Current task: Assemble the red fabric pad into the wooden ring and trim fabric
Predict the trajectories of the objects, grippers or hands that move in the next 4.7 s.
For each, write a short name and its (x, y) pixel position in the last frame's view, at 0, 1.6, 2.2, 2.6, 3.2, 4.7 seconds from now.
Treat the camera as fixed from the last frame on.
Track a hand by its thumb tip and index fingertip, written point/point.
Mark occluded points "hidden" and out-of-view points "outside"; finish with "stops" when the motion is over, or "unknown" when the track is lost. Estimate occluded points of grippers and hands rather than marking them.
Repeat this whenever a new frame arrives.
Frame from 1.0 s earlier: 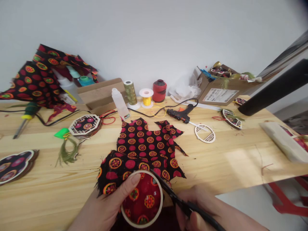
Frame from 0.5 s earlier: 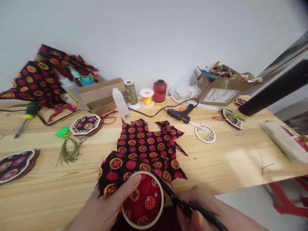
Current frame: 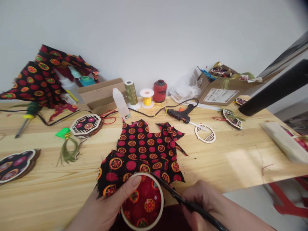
wooden ring with red fabric pad: hidden hidden (145, 207) (145, 207) (146, 211) (144, 218)
black fabric with red and orange circles: hidden hidden (146, 156) (146, 155) (147, 156) (152, 158)
black scissors: (185, 203) (187, 197) (187, 199) (188, 198) (190, 199) (192, 199)
right hand: (181, 228)/(198, 228) (179, 224)/(199, 222) outside/(199, 220) (191, 224)/(194, 216) (182, 228)/(197, 223) (188, 222)/(198, 207)

